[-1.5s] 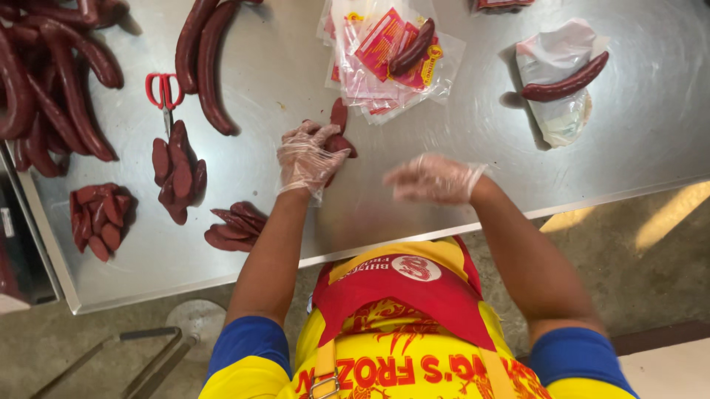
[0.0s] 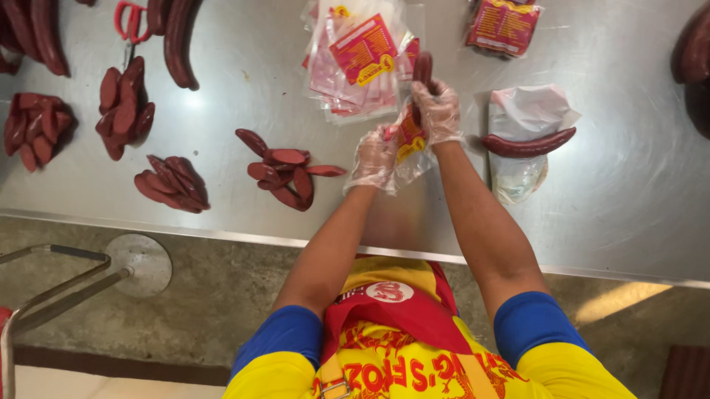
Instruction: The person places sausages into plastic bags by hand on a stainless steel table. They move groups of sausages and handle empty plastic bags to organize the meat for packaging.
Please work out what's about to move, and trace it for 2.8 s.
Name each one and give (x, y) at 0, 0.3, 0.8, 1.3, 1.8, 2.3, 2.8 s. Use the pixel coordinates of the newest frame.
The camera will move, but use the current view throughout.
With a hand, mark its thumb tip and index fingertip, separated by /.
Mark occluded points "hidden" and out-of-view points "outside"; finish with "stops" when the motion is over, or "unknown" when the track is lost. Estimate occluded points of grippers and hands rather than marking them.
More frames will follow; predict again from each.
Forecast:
clear plastic bag with red and yellow label: (408, 140) (368, 187) (307, 227) (339, 253) (332, 236) (409, 219) (409, 230)
short dark red sausage: (423, 72) (377, 68) (402, 173) stops
handful of sausage slices: (300, 188) (300, 188) (300, 188) (300, 188) (300, 188) (342, 221) (352, 215)
left hand: (397, 140)/(389, 127) (355, 175)/(350, 167) (305, 207)/(281, 179) (308, 230)/(308, 225) (324, 223)/(335, 227) (341, 230)/(356, 220) (352, 240)/(340, 227)
right hand: (415, 84)/(415, 82) (387, 88)/(407, 61) (321, 240)/(322, 240) (322, 251)/(326, 220) (364, 209)/(381, 194) (423, 196)/(415, 187) (395, 224)/(399, 210)

